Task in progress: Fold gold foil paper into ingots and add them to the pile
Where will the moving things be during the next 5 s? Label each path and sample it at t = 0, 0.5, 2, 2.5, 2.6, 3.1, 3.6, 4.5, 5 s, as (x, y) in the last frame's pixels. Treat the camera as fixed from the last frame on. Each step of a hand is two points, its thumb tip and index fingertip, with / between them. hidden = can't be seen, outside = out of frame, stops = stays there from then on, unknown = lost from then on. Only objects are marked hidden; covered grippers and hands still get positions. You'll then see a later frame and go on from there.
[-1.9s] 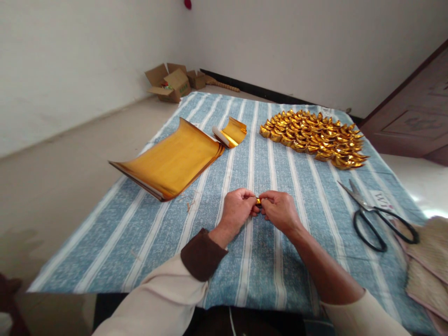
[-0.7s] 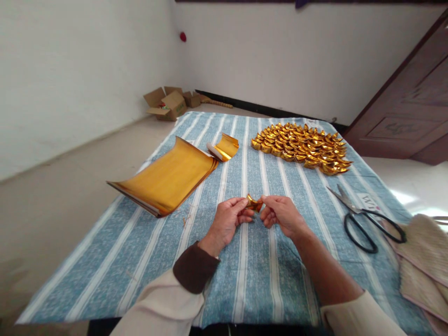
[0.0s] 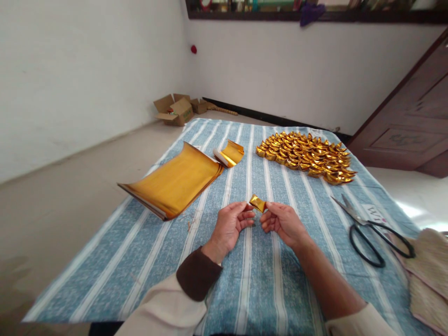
left hand: (248, 202)/(250, 205) (259, 213)/(260, 206) (260, 215)/(262, 210) (260, 215)/(261, 212) (260, 215)/(261, 211) (261, 214)/(260, 212) (261, 214)/(262, 212) (258, 215)/(260, 208) (257, 212)/(258, 210)
right hand: (264, 203)/(264, 212) (265, 201)/(263, 212) (262, 211)/(260, 204) (263, 211)/(262, 205) (264, 211)/(262, 205) (263, 211)/(262, 206) (263, 211)/(261, 205) (268, 206)/(267, 205) (265, 212)/(261, 213)

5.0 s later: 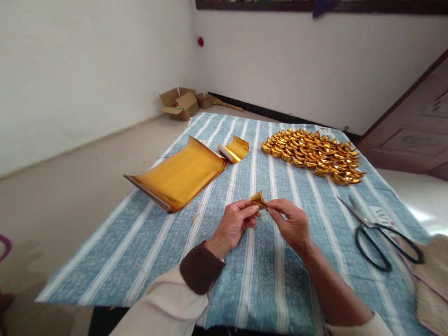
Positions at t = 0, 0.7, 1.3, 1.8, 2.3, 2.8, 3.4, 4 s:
folded gold foil ingot: (258, 200) (261, 205) (261, 208) (261, 203) (262, 203) (262, 203) (258, 202) (258, 202)
right hand: (269, 209)/(265, 210) (275, 216)/(261, 213) (276, 214)/(264, 213) (264, 216)/(263, 211) (268, 213)/(263, 216) (269, 212)/(262, 215) (263, 214)/(258, 210) (265, 215)/(257, 206)

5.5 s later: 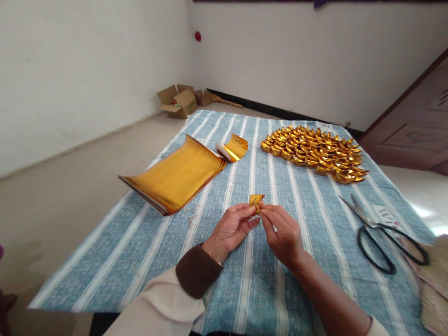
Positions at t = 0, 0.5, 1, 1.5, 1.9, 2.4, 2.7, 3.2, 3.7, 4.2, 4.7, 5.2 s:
folded gold foil ingot: (256, 203) (256, 203) (257, 204) (265, 207) (269, 210) (264, 209) (263, 208) (263, 207) (262, 206) (263, 201) (276, 194) (274, 184)
left hand: (257, 209)/(258, 206) (256, 209)/(257, 206) (258, 209)/(261, 205) (256, 209)/(256, 209) (257, 211)/(256, 208) (260, 215)/(266, 210) (260, 214)/(264, 211) (258, 210)/(263, 208) (255, 209)/(261, 206) (254, 208)/(259, 203) (256, 206)/(258, 205) (255, 208)/(259, 210)
right hand: (265, 215)/(256, 213) (264, 216)/(256, 216) (267, 210)/(263, 215) (276, 212)/(273, 219) (282, 214)/(279, 219) (272, 216)/(273, 212) (271, 215)/(267, 216) (273, 210)/(268, 214) (274, 214)/(266, 216) (276, 206)/(269, 210) (287, 199)/(281, 204) (284, 188)/(279, 191)

